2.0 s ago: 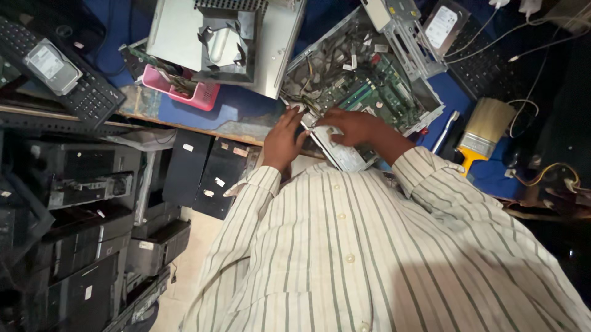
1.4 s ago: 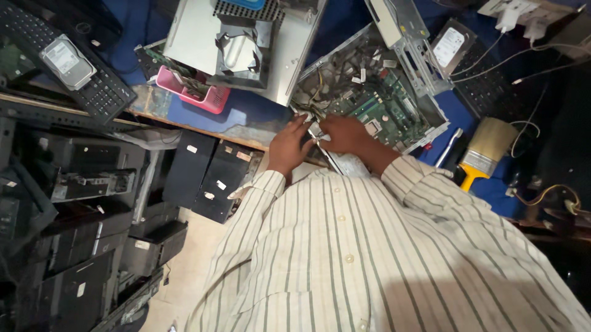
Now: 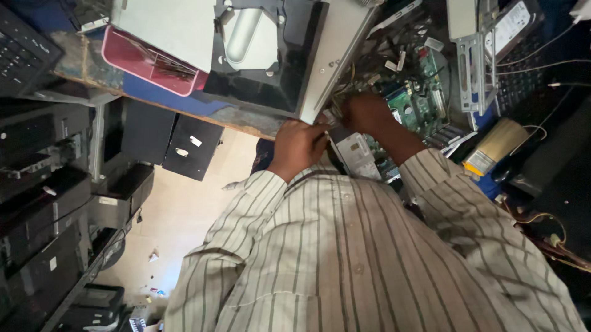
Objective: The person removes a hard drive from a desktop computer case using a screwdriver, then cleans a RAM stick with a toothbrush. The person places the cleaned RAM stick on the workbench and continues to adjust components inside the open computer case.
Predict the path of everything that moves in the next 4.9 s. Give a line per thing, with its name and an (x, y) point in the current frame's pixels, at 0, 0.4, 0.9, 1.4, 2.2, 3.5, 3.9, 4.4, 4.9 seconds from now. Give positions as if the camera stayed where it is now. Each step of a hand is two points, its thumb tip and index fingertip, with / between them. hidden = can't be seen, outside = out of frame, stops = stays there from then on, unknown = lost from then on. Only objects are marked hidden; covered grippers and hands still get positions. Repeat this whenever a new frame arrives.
grey metal power supply unit: (356, 157) (356, 157) (356, 157) (356, 157) (356, 157) (354, 177) (352, 172) (357, 171) (354, 168)
open desktop computer case: (402, 92) (402, 92) (402, 92) (402, 92) (402, 92) (423, 127) (432, 129) (422, 125) (422, 125)
left hand: (326, 139)/(328, 130) (327, 143)/(329, 135) (326, 143)/(328, 137) (325, 145)/(327, 138) (338, 147)/(343, 130) (361, 163)/(344, 146) (357, 155)/(344, 141) (364, 155)/(348, 142) (359, 152)/(347, 136)
right hand: (343, 123)/(350, 117) (344, 124)/(348, 117) (343, 123)/(347, 116) (344, 120)/(347, 116) (398, 132)/(398, 124) (407, 185)/(410, 182) (407, 184)/(413, 183) (376, 177)/(385, 149) (352, 176)/(359, 137)

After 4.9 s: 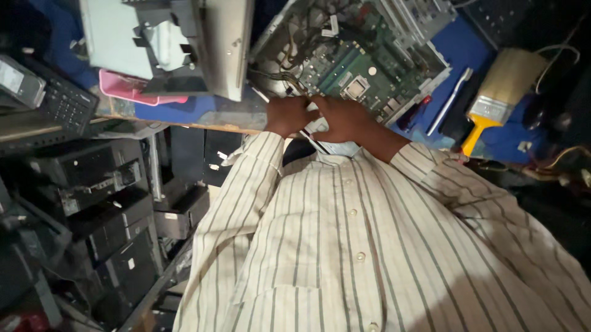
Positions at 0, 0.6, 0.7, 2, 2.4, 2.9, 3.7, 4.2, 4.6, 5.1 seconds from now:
grey metal power supply unit: (325, 134) (327, 133) (331, 137) (322, 107) (341, 106) (324, 130) (236, 199) (134, 316) (97, 319) (171, 167)
left hand: (320, 116)/(310, 106) (290, 99)/(291, 94) (286, 101)/(290, 93) (307, 127)/(303, 107) (301, 148)/(322, 128) (299, 142)/(326, 136) (200, 227)/(231, 190) outside/(97, 293) outside (163, 188)/(173, 176)
right hand: (314, 138)/(312, 101) (307, 141)/(316, 109) (305, 136)/(315, 108) (316, 88)/(325, 69) (359, 65)/(358, 68) (344, 84)/(349, 92) (360, 132)/(361, 120) (367, 132)/(368, 118) (370, 122)/(368, 112) (375, 107)/(374, 102)

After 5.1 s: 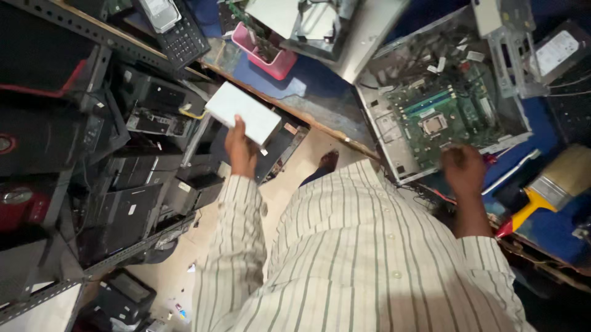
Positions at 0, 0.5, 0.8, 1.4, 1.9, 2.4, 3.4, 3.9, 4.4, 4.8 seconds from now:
grey metal power supply unit: (244, 113) (251, 72) (254, 66) (267, 66) stops
open desktop computer case: (439, 100) (439, 100) (439, 100) (444, 92) (454, 115) (461, 125) (449, 131) (459, 131) (469, 134) (470, 137)
left hand: (236, 120)/(245, 119) (252, 60)/(248, 64) (258, 50)/(247, 65) (264, 80)/(252, 74) (376, 135)/(381, 116) (404, 173)/(408, 150) (370, 122)/(368, 117) (379, 120)/(380, 109) (387, 130)/(383, 123) (389, 129)/(386, 125)
right hand: (447, 154)/(448, 150) (419, 150)/(432, 143) (416, 150)/(427, 146) (417, 149)/(434, 144) (429, 175)/(451, 177) (452, 196)/(463, 196) (471, 199)/(480, 190) (486, 205)/(504, 209) (495, 213)/(505, 218) (503, 209)/(509, 212)

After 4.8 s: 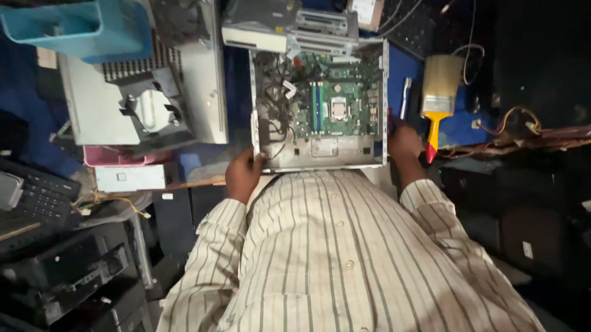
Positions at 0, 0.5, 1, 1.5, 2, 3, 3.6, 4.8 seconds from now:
open desktop computer case: (319, 106) (305, 100) stops
blue RAM stick: (315, 109) (315, 109) (315, 109) (315, 109) (315, 109) (315, 109) (315, 109) (322, 145)
left hand: (262, 155)/(258, 151) (260, 155)/(235, 131) (262, 159)/(237, 132) (261, 161)/(235, 132) (261, 161)/(237, 132) (258, 162)/(235, 133) (256, 160)/(233, 130) (285, 145)/(291, 132)
right hand: (388, 126)/(393, 123) (313, 93)/(315, 91) (298, 82)/(311, 77) (291, 80)/(307, 71) (298, 78)/(300, 74) (297, 137)/(312, 133) (288, 130)/(304, 130) (349, 145)/(353, 152)

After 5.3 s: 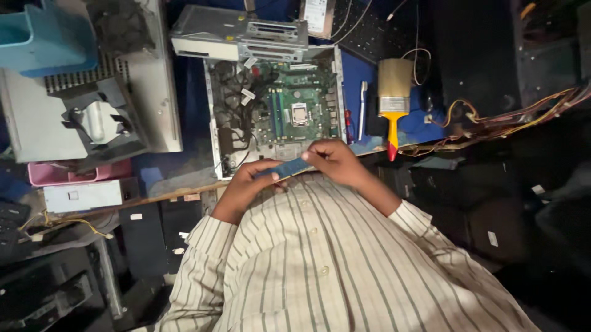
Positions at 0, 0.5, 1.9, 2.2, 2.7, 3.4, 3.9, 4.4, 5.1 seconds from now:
blue RAM stick: (287, 169) (292, 160) (306, 131) (297, 132) (290, 134) (294, 131) (296, 138) (289, 140) (282, 126)
white and blue toothbrush: (362, 111) (362, 111) (319, 159) (330, 149) (323, 128) (317, 155) (324, 144) (329, 126) (309, 161)
left hand: (274, 175)/(283, 167) (281, 170)/(286, 158) (285, 151)/(295, 130) (282, 148)/(288, 127) (279, 150)/(284, 129) (280, 150)/(286, 132) (282, 157)/(288, 140) (277, 154)/(284, 137) (267, 145)/(274, 126)
right hand: (307, 156)/(314, 166) (360, 117)/(363, 117) (340, 158)/(340, 152) (345, 156)/(348, 149) (337, 153)/(337, 148) (341, 156)/(341, 147) (342, 155)/(341, 148) (338, 150)/(339, 145) (323, 166)/(323, 158)

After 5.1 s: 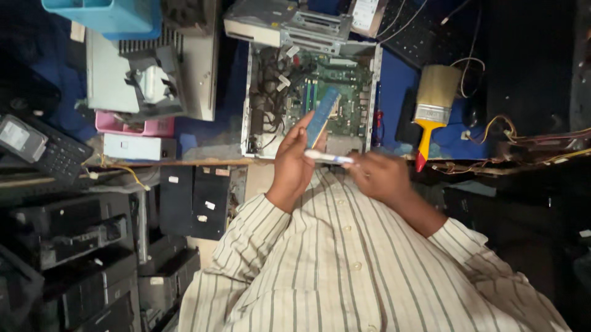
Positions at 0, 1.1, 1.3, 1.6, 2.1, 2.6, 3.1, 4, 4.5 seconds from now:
blue RAM stick: (320, 117) (312, 119) (322, 133) (320, 131) (274, 124) (280, 124) (285, 132) stops
white and blue toothbrush: (342, 160) (326, 140) (373, 124) (357, 128) (303, 146) (311, 153) (334, 123) (304, 160) (330, 129)
left hand: (302, 131)/(313, 116) (285, 126)/(301, 115) (299, 135)/(311, 126) (296, 130)/(297, 109) (263, 121)/(286, 97) (271, 121)/(288, 99) (277, 127)/(295, 108) stops
right hand: (353, 162)/(355, 154) (337, 145)/(343, 141) (353, 134)/(353, 144) (329, 137)/(334, 141) (304, 157)/(307, 142) (317, 155)/(325, 153) (328, 141)/(337, 140) (322, 159)/(332, 153) (325, 151)/(336, 145)

